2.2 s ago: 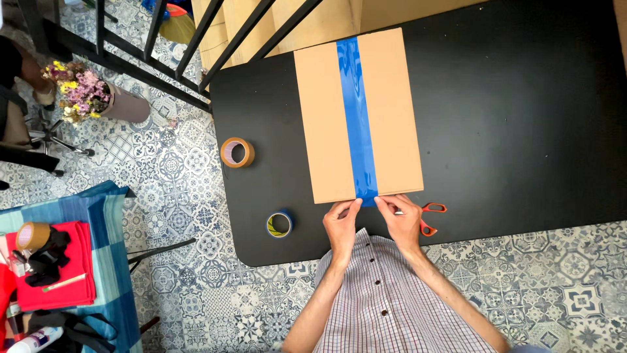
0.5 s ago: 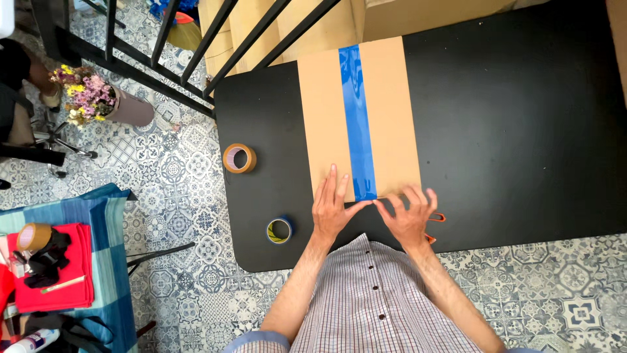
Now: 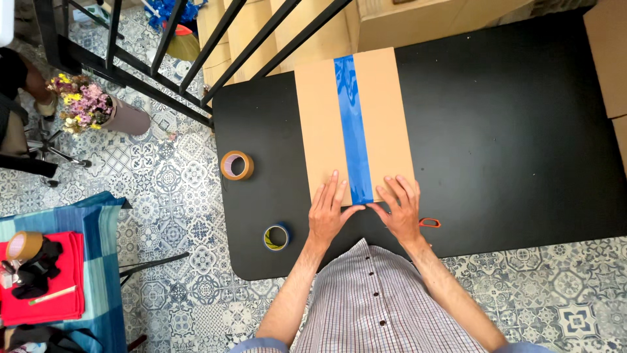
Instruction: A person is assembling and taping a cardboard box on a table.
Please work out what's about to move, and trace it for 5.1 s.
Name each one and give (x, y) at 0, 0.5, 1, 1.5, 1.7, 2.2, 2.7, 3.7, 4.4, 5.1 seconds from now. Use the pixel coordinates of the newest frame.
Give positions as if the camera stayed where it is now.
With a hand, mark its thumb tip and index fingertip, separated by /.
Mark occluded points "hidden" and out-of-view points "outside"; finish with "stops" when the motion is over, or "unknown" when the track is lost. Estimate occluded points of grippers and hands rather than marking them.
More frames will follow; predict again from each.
brown cardboard box: (355, 129) (357, 131) (356, 130) (356, 130) (356, 130) (356, 132) (359, 138) (368, 137) (360, 139) (377, 128)
left hand: (366, 206)/(347, 179) (367, 206)/(345, 179) (335, 170)/(330, 149) (334, 159)/(325, 138) (332, 159)/(325, 138) (329, 161)/(319, 139) (321, 201)/(309, 177) (305, 201)/(317, 200) (318, 195)/(303, 181) (313, 188)/(311, 178)
right hand: (368, 203)/(377, 186) (366, 206)/(382, 187) (368, 176)/(352, 159) (345, 159)/(330, 144) (341, 119)/(326, 103) (356, 41)/(341, 32) (406, 173)/(402, 165) (397, 193)/(400, 170) (400, 194)/(406, 181) (370, 212)/(353, 200)

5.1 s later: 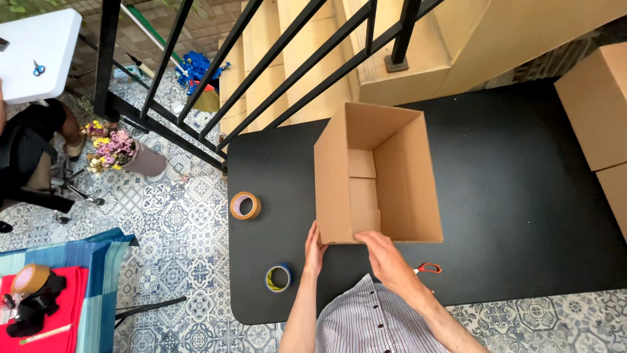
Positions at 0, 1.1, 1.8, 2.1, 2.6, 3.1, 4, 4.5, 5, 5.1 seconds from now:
brown cardboard box: (377, 175) (357, 185) (358, 183) (356, 186) (357, 187) (359, 185) (362, 188) (362, 194) (366, 194) (366, 196)
left hand: (318, 229)/(316, 220) (362, 251)/(342, 242) (360, 238)/(341, 220) (352, 235)/(341, 215) (353, 237)/(344, 216) (343, 204)/(337, 185) (335, 209)/(320, 187) (334, 210)/(321, 187) (367, 212)/(368, 192) (360, 214)/(367, 192)
right hand: (371, 251)/(355, 239) (379, 252)/(388, 250) (377, 235)/(379, 213) (373, 235)/(371, 214) (373, 234)/(371, 215) (361, 183)/(364, 165) (373, 149)/(374, 126) (367, 194)/(374, 170) stops

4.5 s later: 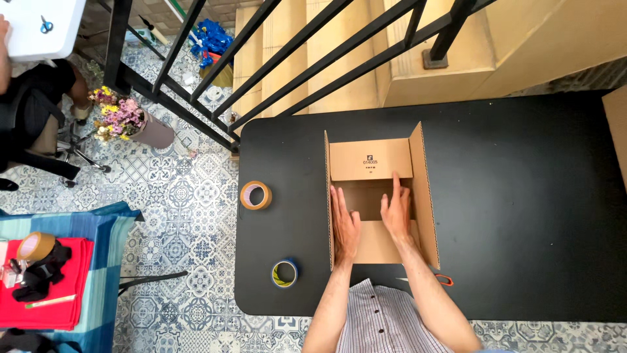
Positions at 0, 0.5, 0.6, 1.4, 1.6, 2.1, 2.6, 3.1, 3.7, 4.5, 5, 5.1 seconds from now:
left hand: (350, 212)/(339, 188) (386, 221)/(390, 200) (380, 223)/(390, 202) (368, 211)/(339, 181) (377, 210)/(346, 183) (376, 208)/(347, 183) (375, 209)/(347, 184) (354, 201)/(347, 186) (398, 266)/(389, 230) (354, 243)/(360, 245) (305, 286)/(290, 280) (306, 280)/(295, 276)
right hand: (385, 197)/(395, 174) (388, 201)/(391, 176) (387, 200)/(391, 177) (382, 201)/(385, 178) (382, 202)/(385, 178) (382, 197)/(377, 182) (422, 190)/(423, 170) (375, 197)/(381, 177) (368, 167)/(373, 147) (377, 254)/(374, 234) (371, 261)/(370, 237) (372, 262)/(369, 238)

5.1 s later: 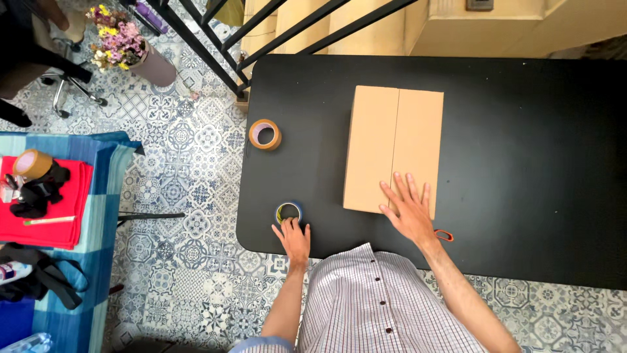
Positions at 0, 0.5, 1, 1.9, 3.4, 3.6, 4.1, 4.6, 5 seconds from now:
blue tape roll: (289, 214) (348, 173) (391, 184) (391, 183) (409, 145) (405, 143) (411, 127) (417, 114) (410, 111)
left hand: (307, 224)/(297, 220) (354, 191)/(352, 183) (392, 202)/(394, 194) (397, 203)/(395, 199) (403, 181)/(404, 173) (391, 179)/(397, 173) (410, 161)/(406, 157) (419, 131)/(405, 152) (404, 121)/(417, 136)
right hand: (380, 208)/(380, 185) (378, 210)/(382, 185) (404, 197)/(416, 164) (401, 188)/(405, 188) (435, 163)/(435, 163) (423, 184)/(417, 180) (444, 112)/(446, 109) (422, 56)/(421, 55) (425, 43)/(423, 42)

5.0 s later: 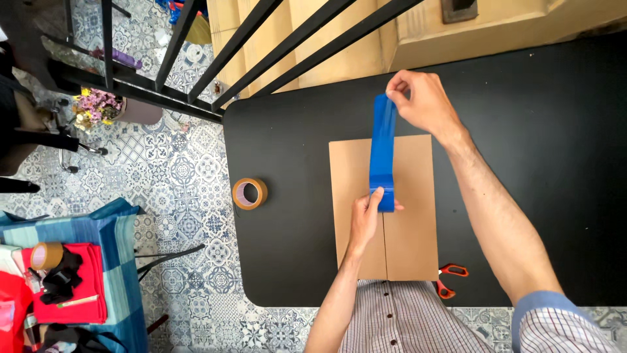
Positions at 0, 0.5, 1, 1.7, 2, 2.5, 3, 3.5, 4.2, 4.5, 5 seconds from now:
blue tape roll: (382, 194) (386, 200) (384, 199) (384, 196) (384, 197) (382, 198) (379, 206) (382, 222) (383, 243) (385, 255) (386, 269)
left hand: (383, 189)/(400, 204) (379, 195)/(404, 214) (377, 195)/(403, 214) (392, 204)/(385, 223) (394, 204)/(384, 222) (387, 212)/(385, 204) (388, 290)/(393, 263) (388, 290)/(391, 261) (389, 287)/(390, 260) (389, 285)/(389, 260) (388, 277)/(384, 253)
right hand: (391, 95)/(389, 94) (387, 110)/(382, 98) (379, 125)/(376, 115) (374, 107)/(366, 127) (383, 117)/(372, 141) (427, 180)/(392, 188) (367, 229)/(368, 217) (371, 241)/(374, 224) (373, 259)/(377, 244) (372, 265)/(377, 257) (374, 274)/(380, 275)

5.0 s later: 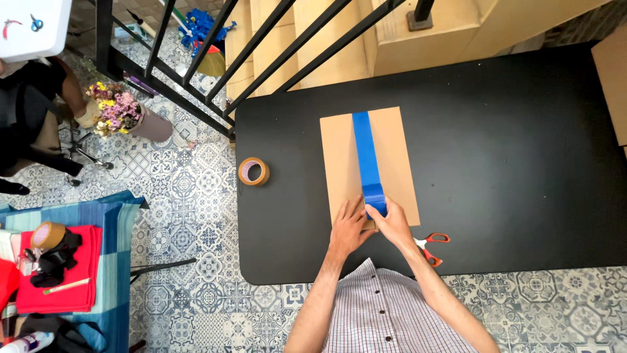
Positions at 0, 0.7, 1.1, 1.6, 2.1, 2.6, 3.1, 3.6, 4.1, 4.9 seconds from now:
brown cardboard box: (368, 170) (368, 162) (366, 150) stops
blue tape roll: (374, 201) (378, 219) (380, 237) (385, 237) (389, 246) (384, 249) (378, 240) (376, 225) (381, 221) (377, 238)
left hand: (378, 231)/(374, 209) (372, 224)/(374, 203) (368, 214)/(372, 194) (370, 211)/(372, 190) (371, 210)/(372, 189) (364, 194)/(356, 174) (382, 206)/(356, 172) (384, 212)/(357, 173) (364, 205)/(364, 204) (382, 237)/(381, 235)
right hand: (365, 205)/(369, 208) (373, 213)/(372, 226) (376, 235)/(375, 246) (380, 243)/(378, 248) (384, 244)/(384, 257) (378, 249)/(380, 255) (377, 243)/(376, 245) (379, 237)/(383, 225) (434, 257)/(439, 246) (435, 271)/(437, 248)

